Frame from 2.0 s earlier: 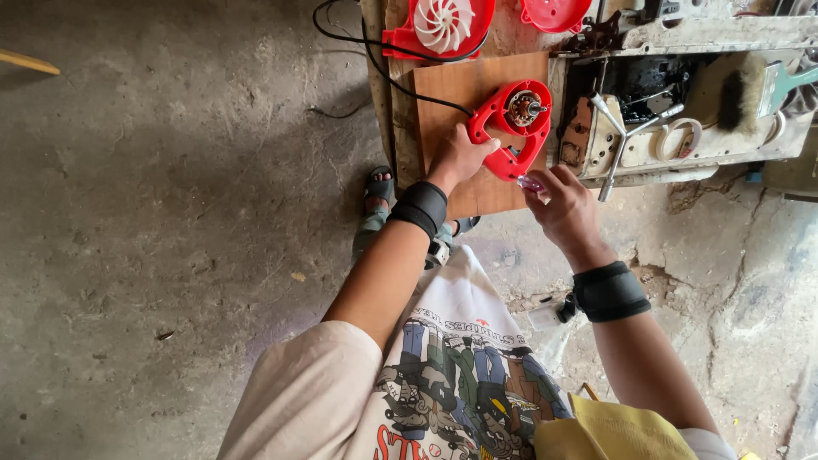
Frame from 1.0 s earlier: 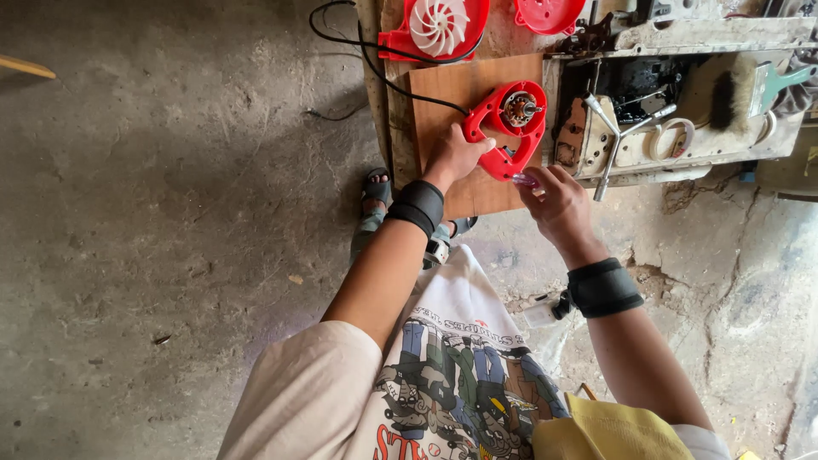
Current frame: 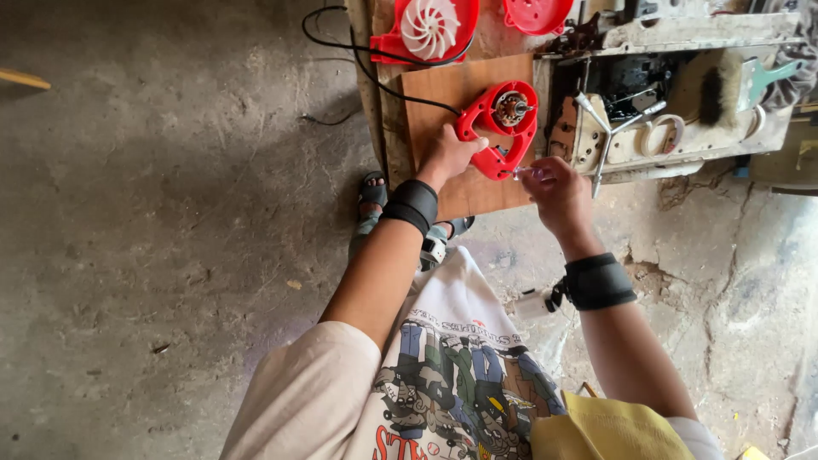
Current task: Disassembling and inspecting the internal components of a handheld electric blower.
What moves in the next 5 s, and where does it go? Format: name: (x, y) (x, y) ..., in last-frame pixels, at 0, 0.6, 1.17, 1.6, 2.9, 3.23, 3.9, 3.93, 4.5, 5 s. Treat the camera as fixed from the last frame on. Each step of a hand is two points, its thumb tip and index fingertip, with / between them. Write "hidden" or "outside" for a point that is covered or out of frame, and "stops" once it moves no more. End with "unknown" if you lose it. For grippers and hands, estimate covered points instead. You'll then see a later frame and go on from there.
screwdriver with translucent pink handle: (529, 172) (515, 181) (524, 175) (522, 184) (552, 144) stops
right hand: (525, 173)/(534, 174) (514, 192)/(508, 184) (523, 177)/(533, 185) (517, 188)/(522, 176) (547, 148)/(554, 136) (542, 147)/(551, 143) (546, 146)/(553, 133) (546, 146)/(551, 134) (557, 136)/(558, 155) (543, 146)/(545, 136)

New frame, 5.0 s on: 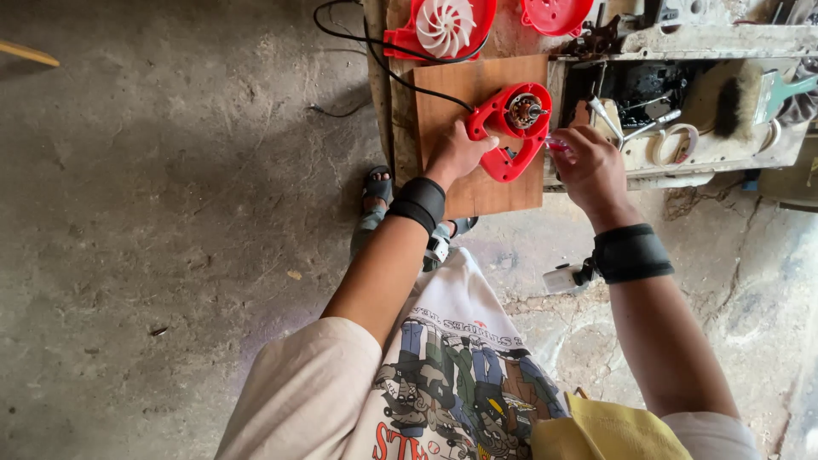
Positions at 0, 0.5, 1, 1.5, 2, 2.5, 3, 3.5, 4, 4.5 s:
screwdriver with translucent pink handle: (555, 144) (560, 144) (537, 109) (504, 104) (503, 105) (511, 106) (491, 124) (482, 132) (485, 128) (491, 127)
right hand: (550, 146)/(552, 136) (549, 136)/(561, 146) (535, 111)/(540, 96) (506, 112)/(504, 98) (508, 109)/(503, 96) (515, 103)/(526, 108) (492, 135)/(490, 124) (489, 141)/(479, 129) (487, 122)/(504, 122) (488, 134)/(488, 122)

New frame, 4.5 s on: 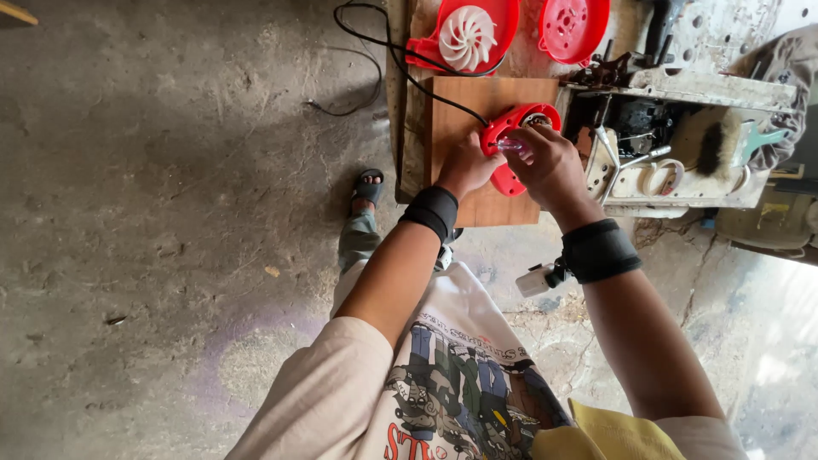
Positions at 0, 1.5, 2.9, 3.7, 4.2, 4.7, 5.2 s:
screwdriver with translucent pink handle: (510, 144) (500, 151) (541, 188) (521, 203) (521, 187) (515, 188) (513, 188)
left hand: (503, 155)/(482, 141) (503, 159)/(485, 154) (503, 163)/(488, 166) stops
right hand: (506, 151)/(507, 140) (507, 157)/(499, 145) (540, 192)/(543, 182) (518, 208)/(521, 198) (517, 192)/(524, 185) (508, 190)/(524, 193) (503, 193)/(513, 190)

